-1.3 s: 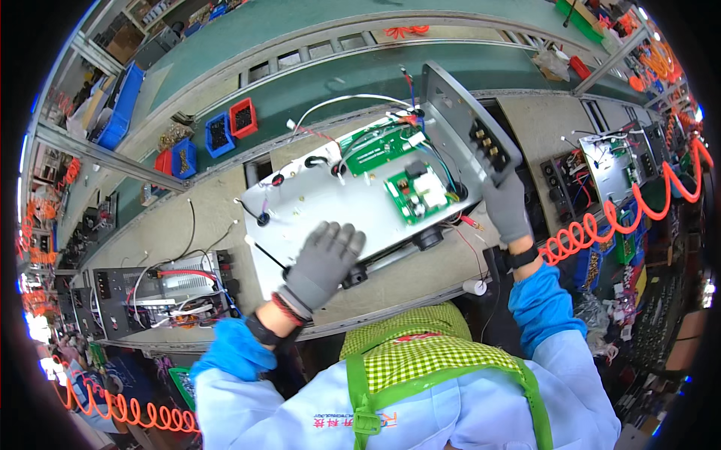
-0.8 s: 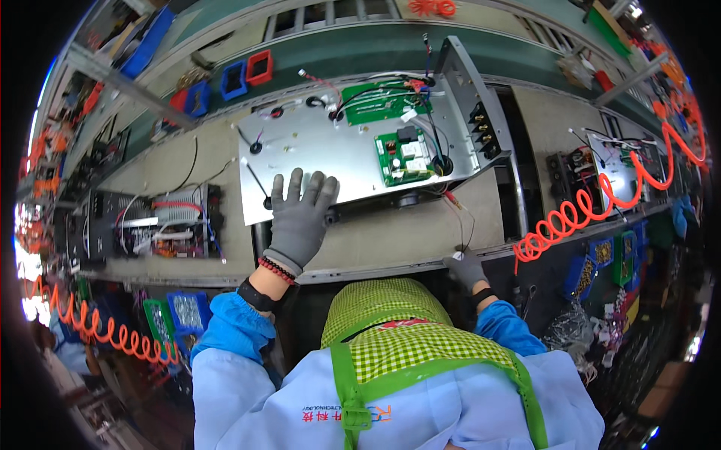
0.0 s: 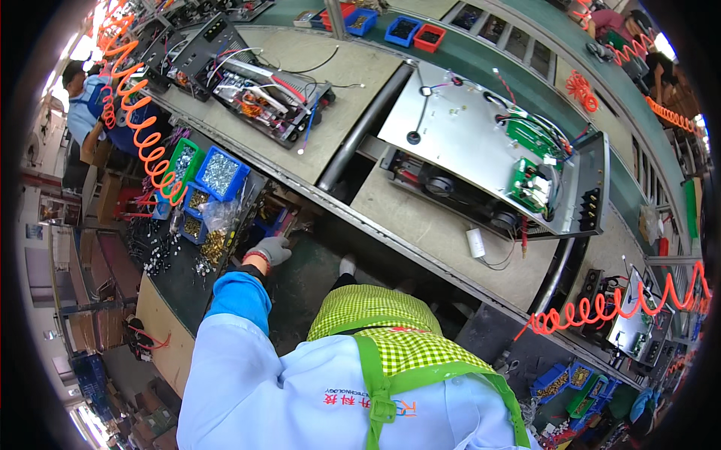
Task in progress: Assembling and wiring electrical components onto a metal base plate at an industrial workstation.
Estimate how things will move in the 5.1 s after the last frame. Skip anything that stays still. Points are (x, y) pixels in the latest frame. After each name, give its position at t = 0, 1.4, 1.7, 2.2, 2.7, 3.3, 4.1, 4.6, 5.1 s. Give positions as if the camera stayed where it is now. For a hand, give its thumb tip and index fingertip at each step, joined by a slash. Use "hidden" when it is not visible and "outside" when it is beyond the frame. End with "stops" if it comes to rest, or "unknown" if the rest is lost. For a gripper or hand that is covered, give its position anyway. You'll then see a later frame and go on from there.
pneumatic screwdriver: hidden (279, 181) (316, 287) (612, 332) (653, 290) (661, 249) (654, 234) (639, 165) (631, 157)
left hand: (289, 252)/(284, 243) (221, 199)/(230, 203) (322, 122)/(338, 135) (534, 157)/(542, 177) (511, 198)/(519, 179) (585, 180)/(582, 179) (582, 176)/(577, 181) (563, 180)/(556, 178) (556, 188)/(551, 184)
right hand: (481, 375)/(505, 368) (277, 167)/(295, 115) (295, 287)/(308, 221) (573, 338)/(620, 301) (628, 303)/(668, 269) (647, 246)/(669, 224) (635, 214)/(652, 197) (616, 157)/(623, 149) (604, 154)/(614, 146)

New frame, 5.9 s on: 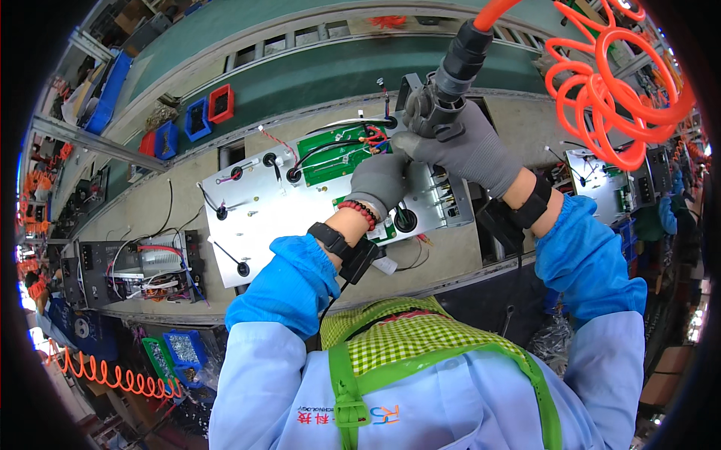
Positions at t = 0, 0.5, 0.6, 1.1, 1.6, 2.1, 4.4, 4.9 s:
metal chassis with fitted top plate and circuit boards: (327, 197) (327, 197) (327, 197) (339, 189) (448, 166) (545, 161) stops
open chassis with wiring and black end panel: (141, 270) (141, 270) (141, 270) (141, 270) (141, 270) (141, 270) (308, 236) (340, 271)
pneumatic screwdriver: (445, 96) (496, 146) (592, 235) (460, 348) (468, 348) hidden hidden (474, 353)
white cable with connector: hidden hidden hidden hidden hidden hidden (354, 280) (358, 312)
left hand: (403, 179)/(401, 173) (355, 207)/(358, 177) (247, 214)/(243, 191) (240, 216)/(229, 195) (379, 188)/(364, 173) (300, 245)/(298, 235) (279, 309)/(282, 306) (380, 290)/(399, 269)
right hand: (398, 145)/(402, 117) (433, 170)/(438, 123) (498, 228)/(517, 163) (453, 352)/(466, 343) (459, 362)/(476, 352) (478, 340)/(490, 336) (376, 326)/(382, 320) (366, 340)/(369, 331)

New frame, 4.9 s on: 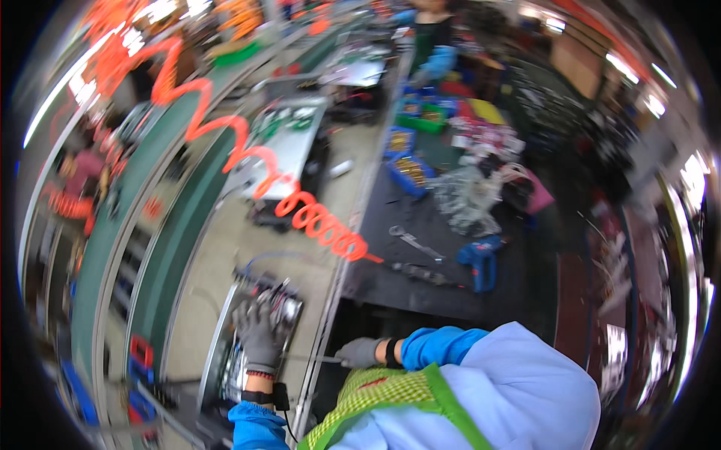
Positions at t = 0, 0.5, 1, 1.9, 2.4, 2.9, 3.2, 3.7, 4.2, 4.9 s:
open chassis with wiring and black end panel: (248, 343) (282, 336) stops
metal plate with two green circuit boards: hidden hidden hidden (662, 323) (659, 326) (654, 299) (645, 279) (564, 277) (363, 400) (298, 356)
red stool with tan cushion: hidden (470, 361) (480, 382) (505, 365) (505, 365) (505, 365) (505, 365) (505, 365) hidden hidden
left hand: (279, 327)/(265, 304) (284, 312)/(274, 291) (328, 315)/(326, 291) (488, 330)/(495, 307) (484, 332)/(492, 307) (482, 332)/(492, 308) (553, 306)/(541, 292) (489, 318)/(497, 283) outside/(341, 436) (309, 441)/(306, 415)
right hand: (344, 366)/(342, 360) (458, 361)/(462, 360) (466, 387)/(467, 386) (654, 325)/(657, 322) (659, 318)/(656, 316) (659, 329)/(661, 325) (667, 311)/(664, 301) (634, 247)/(622, 228) (438, 289)/(410, 287) (372, 271)/(366, 276)

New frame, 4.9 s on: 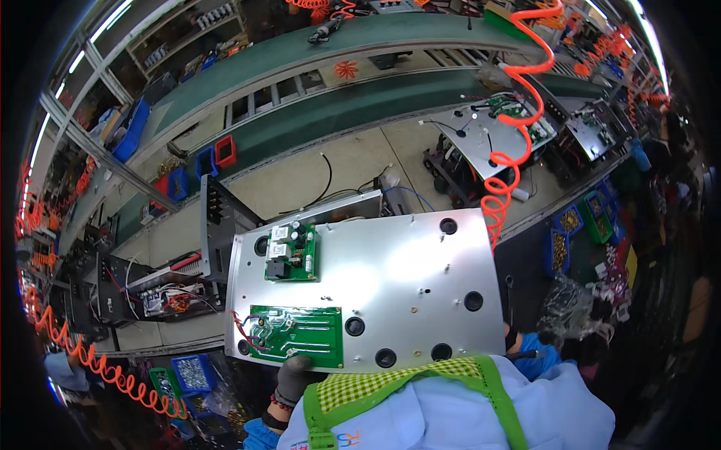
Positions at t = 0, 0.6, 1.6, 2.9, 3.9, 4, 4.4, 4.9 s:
metal plate with two green circuit boards: (366, 292) (337, 221) (319, 218) (329, 217) (329, 217) (334, 213) (334, 212) (325, 213)
white cable with connector: hidden hidden hidden (346, 258) (337, 286) (330, 285) (325, 280) (322, 275)
left hand: (300, 359)/(320, 339) (301, 262)/(313, 247) (277, 229)/(290, 232) (338, 275)/(339, 272) (308, 259)/(316, 241) (300, 221)/(304, 209) (318, 211)/(324, 204) (320, 206)/(316, 202)
right hand: (478, 294)/(467, 290) (417, 211)/(408, 214) (418, 179)/(409, 188) (384, 293)/(388, 264) (348, 255)/(346, 258) (341, 260)/(344, 255) (334, 244)/(332, 238) (334, 251)/(340, 251)

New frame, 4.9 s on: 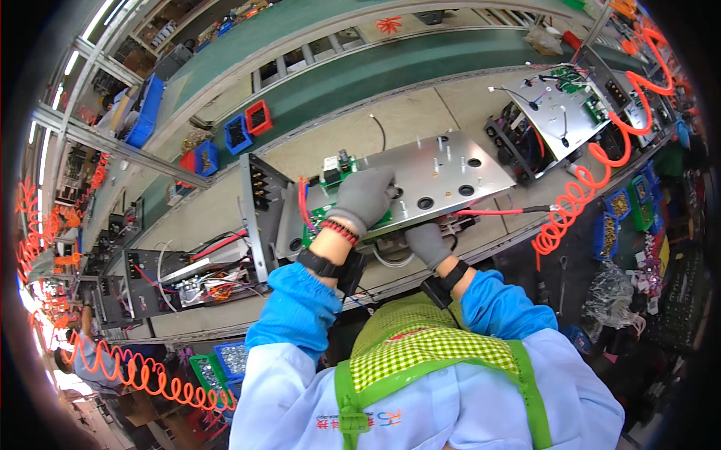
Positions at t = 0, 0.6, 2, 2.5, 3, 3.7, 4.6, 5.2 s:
white cable with connector: (392, 261) (368, 175) (394, 159) stops
black cable with white connector: hidden hidden hidden (438, 253) (438, 253) (438, 253) (477, 257) (453, 242)
left hand: (392, 185)/(387, 180) (356, 205)/(345, 176) (397, 197)/(408, 193) (395, 292)/(404, 255) (394, 172)/(394, 160) (393, 190)/(394, 184) (341, 169)/(330, 138) (459, 249)/(464, 239)
right hand: (399, 230)/(405, 228) (437, 237)/(441, 226) (473, 191)/(470, 178) (472, 256)/(464, 251) (408, 236)/(405, 231) (405, 218)/(404, 214) (466, 259)/(481, 238) (467, 248)/(452, 234)

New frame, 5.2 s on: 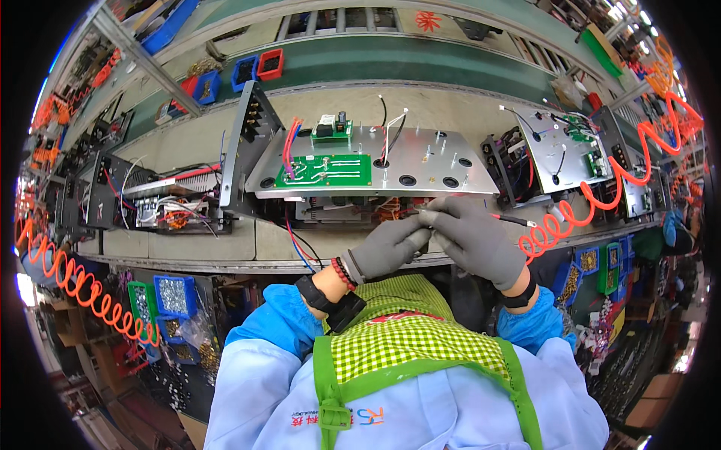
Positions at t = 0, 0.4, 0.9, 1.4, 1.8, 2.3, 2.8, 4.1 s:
black cable with white connector: (426, 219) (418, 224) (396, 208) (410, 178) (408, 180) (419, 164) (419, 173) (405, 180)
left hand: (426, 235)/(434, 229) (415, 229)/(425, 231) (400, 202)/(410, 213) (413, 215)/(418, 201) (411, 196)/(414, 197) (406, 244)/(416, 228) (406, 240)/(413, 219) (404, 207)/(410, 208)
right hand: (436, 235)/(425, 215) (423, 229)/(417, 220) (423, 218)/(427, 189) (415, 214)/(424, 165) (414, 200)/(413, 171) (440, 141)/(430, 147) (438, 141)/(425, 151) (416, 169)/(413, 163)

